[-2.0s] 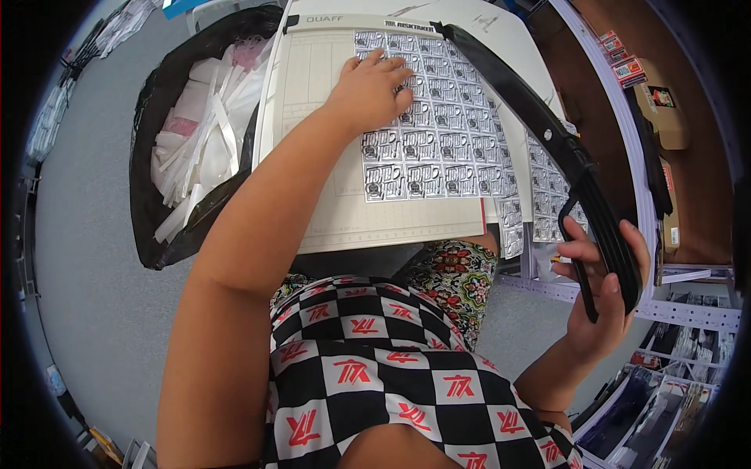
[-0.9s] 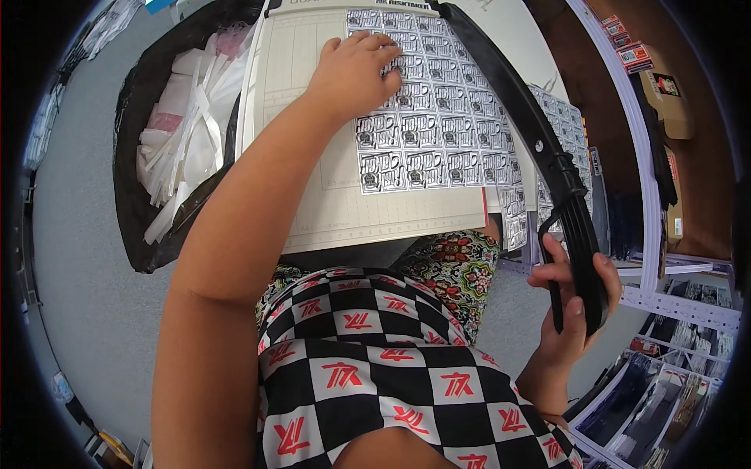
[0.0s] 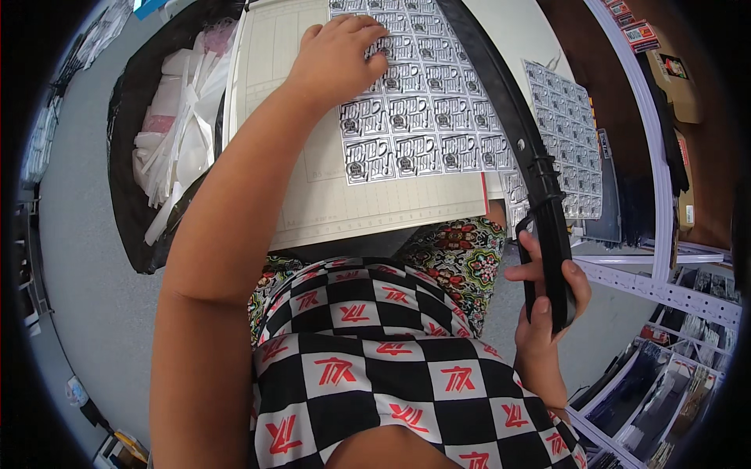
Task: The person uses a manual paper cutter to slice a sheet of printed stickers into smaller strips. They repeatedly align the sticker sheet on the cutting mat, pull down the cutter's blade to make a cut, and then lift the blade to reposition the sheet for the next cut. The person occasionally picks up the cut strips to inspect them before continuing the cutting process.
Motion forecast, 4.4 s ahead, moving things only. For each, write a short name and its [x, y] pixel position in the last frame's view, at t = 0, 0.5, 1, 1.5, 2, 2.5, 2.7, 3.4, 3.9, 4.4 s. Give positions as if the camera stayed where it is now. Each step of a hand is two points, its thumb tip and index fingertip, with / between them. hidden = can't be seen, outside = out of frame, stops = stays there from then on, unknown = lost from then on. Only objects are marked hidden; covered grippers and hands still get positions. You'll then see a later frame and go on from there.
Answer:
black paper cutter blade arm: [533, 155] [524, 164] [518, 169] [515, 170] [510, 173] [506, 172] stops
right hand: [541, 311]/[568, 255] [522, 303]/[552, 257] [513, 299]/[543, 262] [508, 297]/[539, 263] [502, 294]/[533, 261] [501, 291]/[528, 260] [499, 290]/[526, 259] [494, 286]/[519, 260] [495, 287]/[520, 259] [496, 265]/[523, 211]

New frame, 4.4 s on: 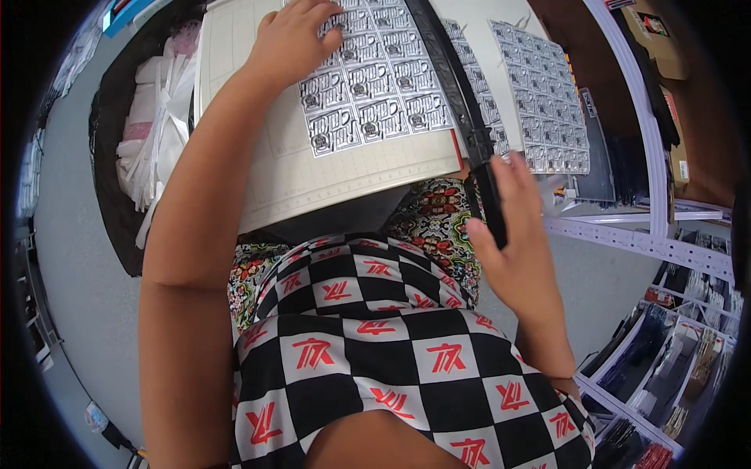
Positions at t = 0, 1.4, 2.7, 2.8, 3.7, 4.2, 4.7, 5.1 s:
black paper cutter blade arm: [473, 127] [470, 126] [529, 73] [520, 84] [518, 94] [490, 114] [485, 121] [480, 126]
printed sticker sheet: [375, 56] [370, 64] [411, 49] [409, 52] [414, 50] [407, 53] stops
left hand: [332, 31]/[335, 7] [440, 107]/[422, 56] [381, 38]/[377, 10] [381, 39]/[378, 11] [374, 38]/[377, 7] [369, 39]/[370, 5] stops
right hand: [479, 223]/[500, 164] [452, 201]/[507, 117] [562, 158]/[544, 62] [552, 169]/[536, 74] [545, 176]/[529, 88] [513, 188]/[506, 111] unknown

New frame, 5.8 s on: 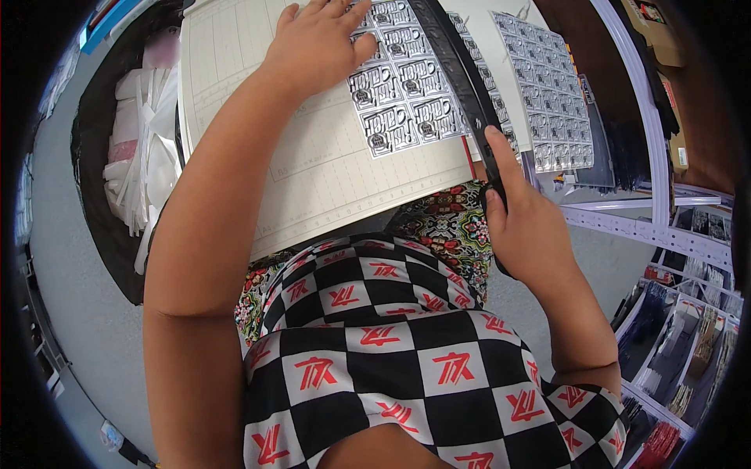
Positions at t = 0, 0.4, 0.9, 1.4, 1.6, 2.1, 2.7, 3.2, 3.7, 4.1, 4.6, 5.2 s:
black paper cutter blade arm: [482, 129] [479, 129] [478, 129] [477, 119] [481, 126] [474, 112] [519, 104] [477, 115] [471, 116] [471, 114] [525, 92] [549, 77]
printed sticker sheet: [405, 54] [400, 53] [395, 52] [384, 38] [377, 40] [381, 38] [373, 32] [372, 38] [372, 39] [369, 39] [372, 36] [423, 38]
right hand: [498, 198]/[495, 133] [494, 197]/[492, 134] [488, 196]/[491, 132] [480, 189]/[487, 127] [486, 183]/[533, 106] [450, 202]/[509, 125] [546, 170]/[537, 93] [493, 188]/[499, 129] [486, 187]/[493, 130] [483, 185]/[489, 130] [554, 154]/[541, 76] [594, 144]/[570, 60]

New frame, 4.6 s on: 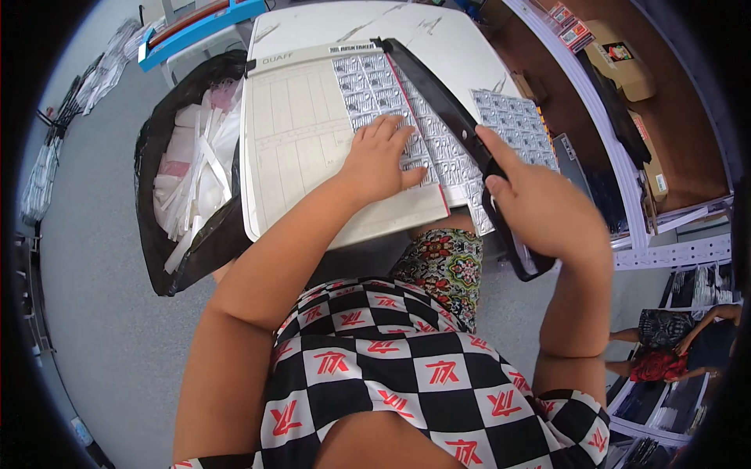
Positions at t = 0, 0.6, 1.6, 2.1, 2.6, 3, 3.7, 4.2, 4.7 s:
black paper cutter blade arm: [475, 145] [487, 132] [481, 144] [479, 145] [475, 156] [469, 166] [464, 177] [461, 178] [460, 182]
printed sticker sheet: [383, 115] [419, 116] [420, 117] [421, 118] [422, 118] [420, 118] [417, 122] stops
left hand: [415, 162]/[405, 122] [396, 113]/[394, 91] [394, 104]/[388, 80] unknown
right hand: [499, 183]/[487, 133] [522, 168]/[501, 116] [513, 184]/[499, 136] [511, 186]/[497, 139] [504, 200]/[488, 149] [491, 212]/[482, 164] [481, 222]/[476, 176] [478, 222]/[474, 178] [475, 224]/[473, 180]

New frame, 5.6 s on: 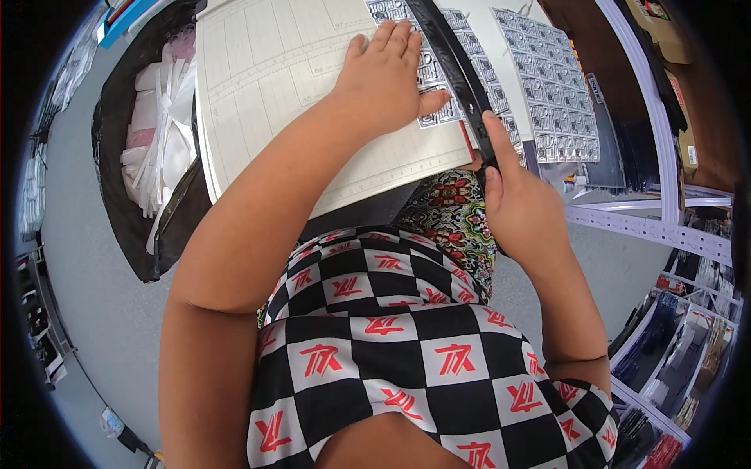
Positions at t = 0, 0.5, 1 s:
black paper cutter blade arm: [479, 117] [471, 118] [530, 113]
printed sticker sheet: [416, 47] [414, 50] [397, 39]
right hand: [493, 174]/[494, 116] [483, 177]/[486, 124] [574, 94]/[557, 61]

